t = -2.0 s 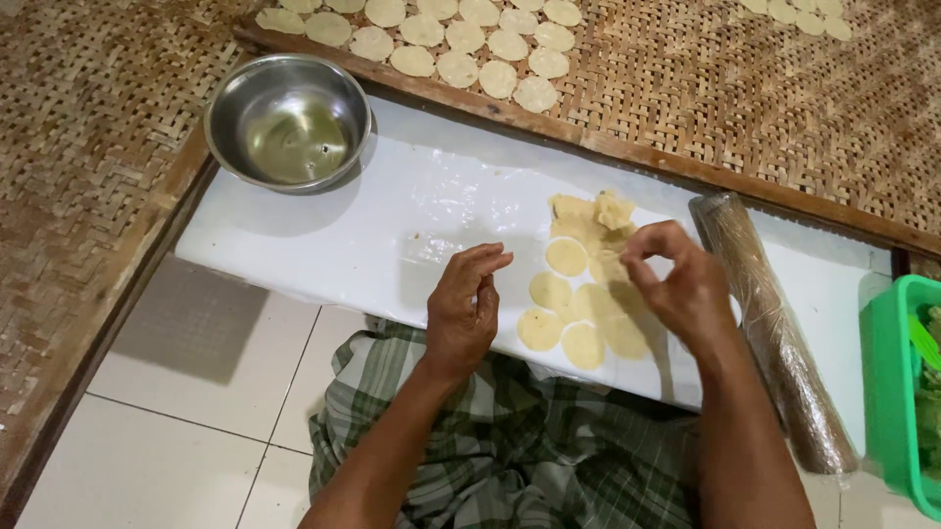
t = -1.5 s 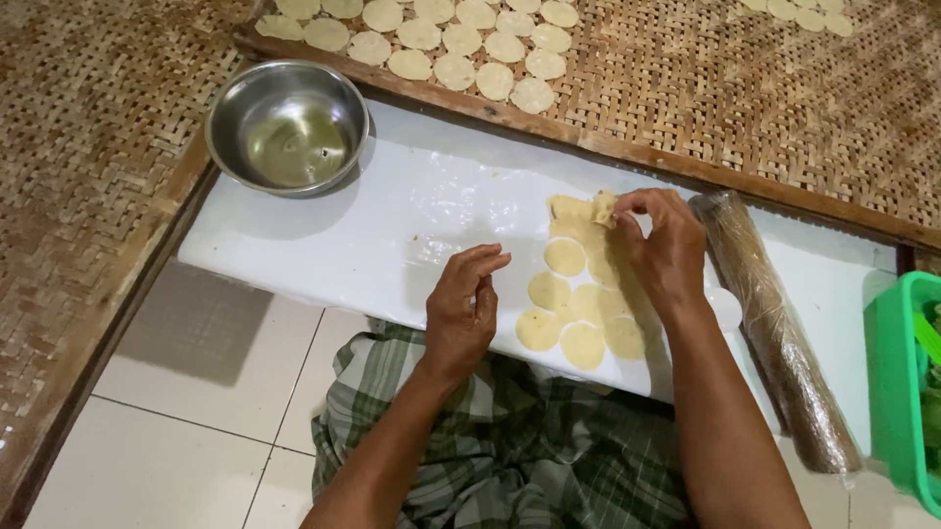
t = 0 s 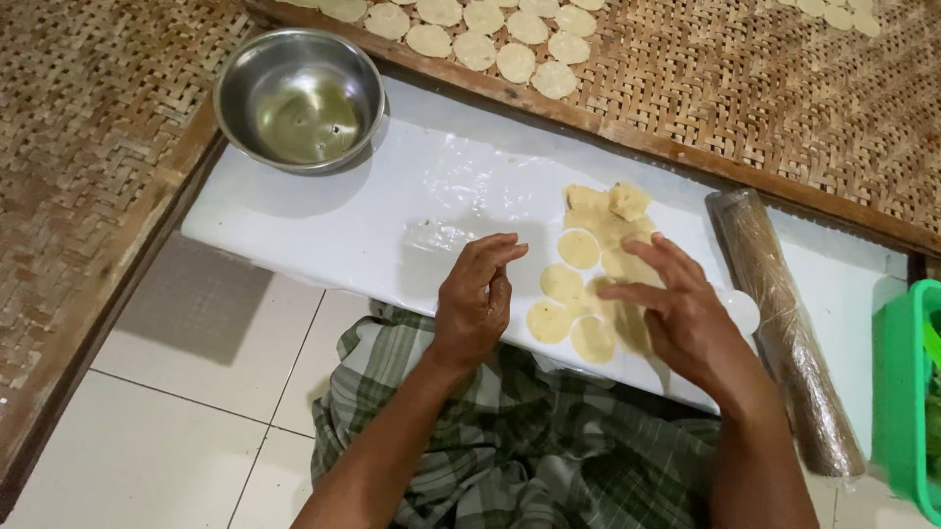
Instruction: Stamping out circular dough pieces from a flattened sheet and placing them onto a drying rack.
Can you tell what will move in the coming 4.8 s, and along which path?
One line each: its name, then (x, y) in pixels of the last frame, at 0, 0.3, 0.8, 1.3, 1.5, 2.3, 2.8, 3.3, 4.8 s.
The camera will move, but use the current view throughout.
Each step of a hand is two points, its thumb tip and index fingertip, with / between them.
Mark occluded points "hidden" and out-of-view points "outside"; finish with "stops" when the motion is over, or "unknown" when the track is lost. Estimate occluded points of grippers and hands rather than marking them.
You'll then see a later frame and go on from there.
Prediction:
right hand: (652, 303)/(604, 288) (608, 320)/(569, 302) (620, 319)/(589, 301) (615, 324)/(584, 306) (628, 323)/(599, 307) (634, 285)/(636, 266) (672, 232)/(653, 183) (725, 286)/(688, 252) (668, 304)/(638, 291)

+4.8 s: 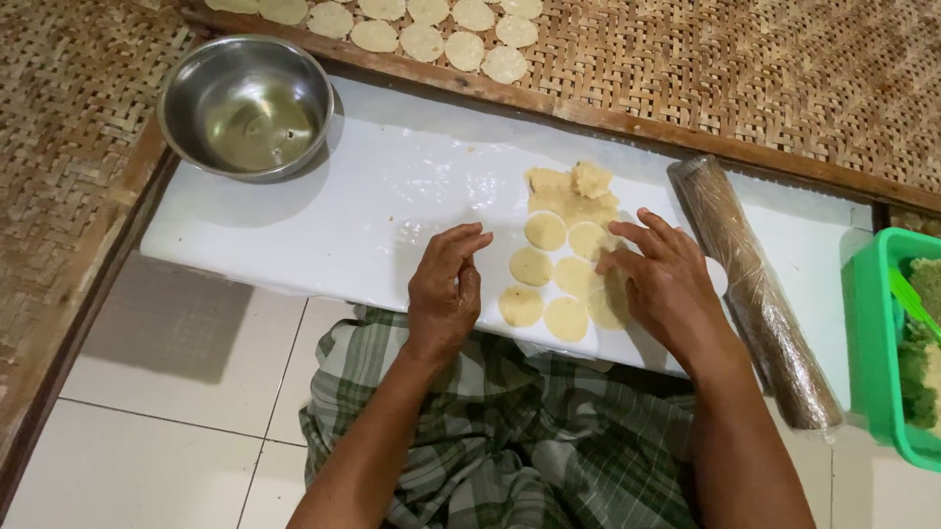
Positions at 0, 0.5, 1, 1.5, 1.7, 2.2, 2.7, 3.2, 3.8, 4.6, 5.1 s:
thin dough scrap strip: (615, 276) (617, 267) (611, 267) (614, 269) (613, 263) (629, 258) (648, 239) (617, 179) (609, 203) stops
right hand: (635, 277)/(605, 267) (653, 281)/(632, 275) (612, 290)/(615, 274) (642, 267)/(647, 258) (604, 283)/(625, 270) (648, 253)/(657, 245) (677, 235)/(684, 223) (654, 174)/(646, 162) (716, 236)/(683, 189) (684, 363)/(647, 316) (673, 364)/(650, 320)

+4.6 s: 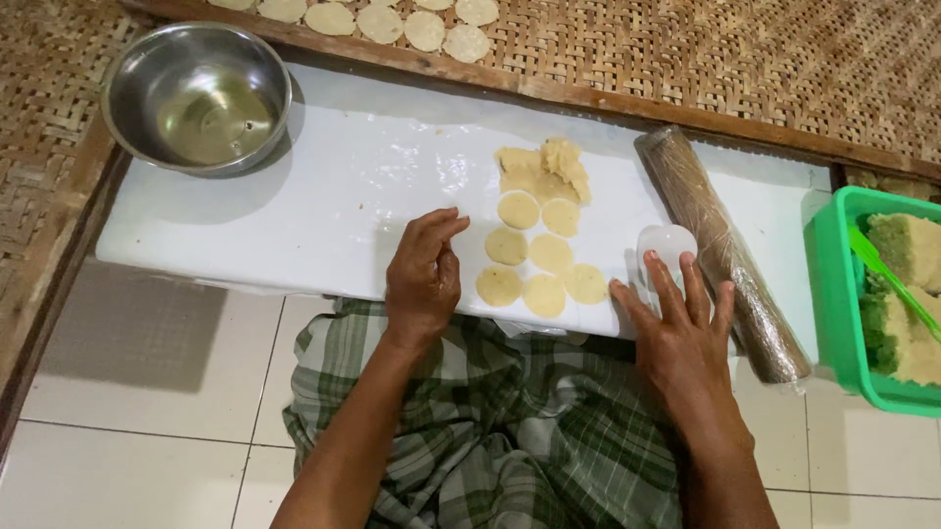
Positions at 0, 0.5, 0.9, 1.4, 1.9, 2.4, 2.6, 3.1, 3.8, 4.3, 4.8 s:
right hand: (654, 330)/(617, 287) (644, 332)/(620, 290) (647, 332)/(627, 313) (619, 198)/(579, 154) (634, 200)/(597, 183) (614, 276)/(573, 271) (602, 280)/(565, 273) (621, 263)/(581, 257) (608, 280)/(572, 272) (629, 262)/(590, 252) (617, 278)/(572, 277)

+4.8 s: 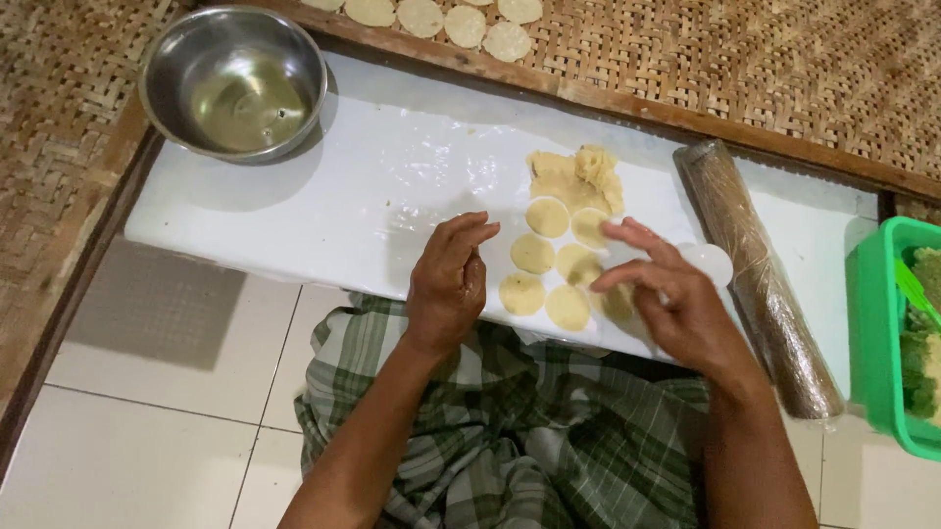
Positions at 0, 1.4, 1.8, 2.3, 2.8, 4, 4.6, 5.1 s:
round dough disc: (568, 307) (568, 307) (568, 307) (557, 305) (585, 275) outside outside outside
left hand: (471, 256)/(491, 223) (469, 260)/(489, 223) (470, 258)/(490, 224) (469, 259)/(489, 226) (468, 261)/(487, 233) (459, 109)/(469, 78) (462, 111)/(474, 85) (463, 110)/(476, 85)
right hand: (645, 295)/(598, 292) (638, 269)/(637, 251) (584, 307)/(593, 286) (567, 319)/(561, 286) (610, 294)/(600, 267) outside outside outside

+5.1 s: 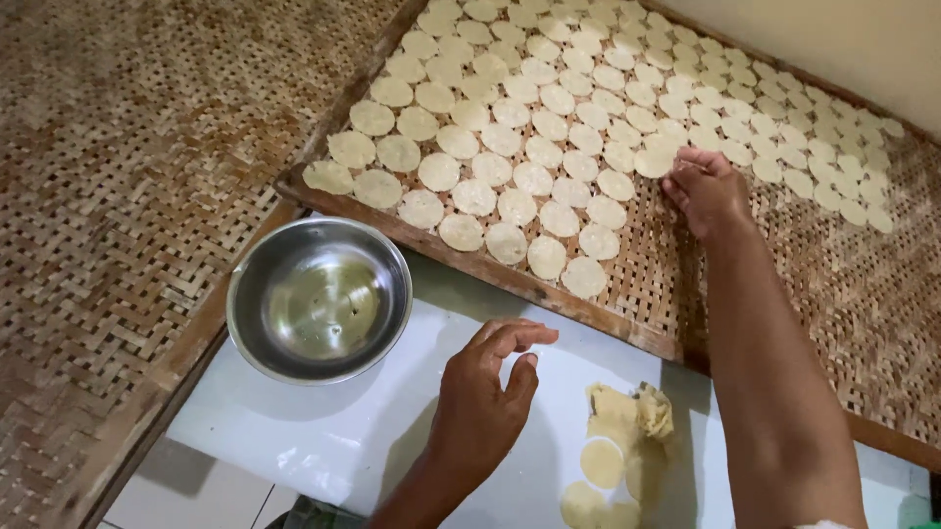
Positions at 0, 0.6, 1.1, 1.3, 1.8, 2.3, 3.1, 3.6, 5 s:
round dough disc: (645, 476) (645, 476) (645, 476) (645, 476) (645, 476) (645, 476) (645, 476) (638, 473) (666, 207)
left hand: (527, 359)/(545, 335) (528, 364)/(545, 340) (530, 366)/(548, 343) (529, 367)/(548, 343) (532, 370)/(549, 348) (534, 367)/(552, 345) (554, 385)/(576, 357) (561, 389)/(584, 367) (557, 373)/(576, 351)
right hand: (682, 166)/(678, 159) (685, 173)/(681, 164) (684, 153)/(683, 140) (682, 168)/(681, 156) (686, 167)/(683, 158) (686, 170)/(672, 162) (689, 434)/(695, 431) (629, 471)/(640, 456) (692, 176)/(681, 184)

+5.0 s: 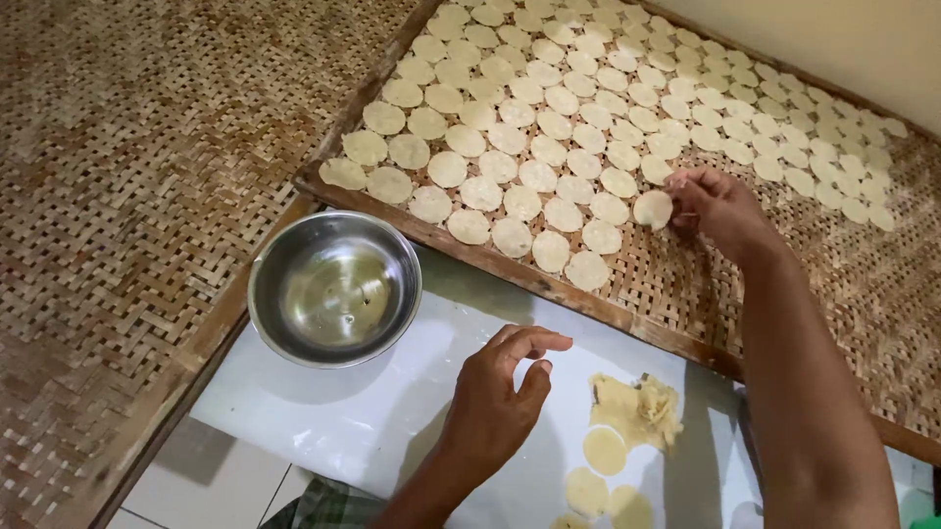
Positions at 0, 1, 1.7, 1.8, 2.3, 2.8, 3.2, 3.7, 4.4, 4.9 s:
round dough disc: (653, 209) (654, 174) (650, 193) (648, 193) (651, 191) (654, 171) (642, 188) stops
left hand: (542, 364)/(561, 344) (551, 371)/(568, 350) (551, 377)/(570, 357) (552, 376)/(571, 356) (555, 382)/(574, 361) stops
right hand: (678, 179)/(667, 187) (683, 167)/(678, 162) (678, 195)/(678, 188) (678, 194)/(676, 187) (680, 193)/(676, 188) (687, 171)/(676, 170) (677, 194)/(674, 189) (658, 188)/(664, 180) (675, 168)/(680, 161) (676, 181)/(677, 175)

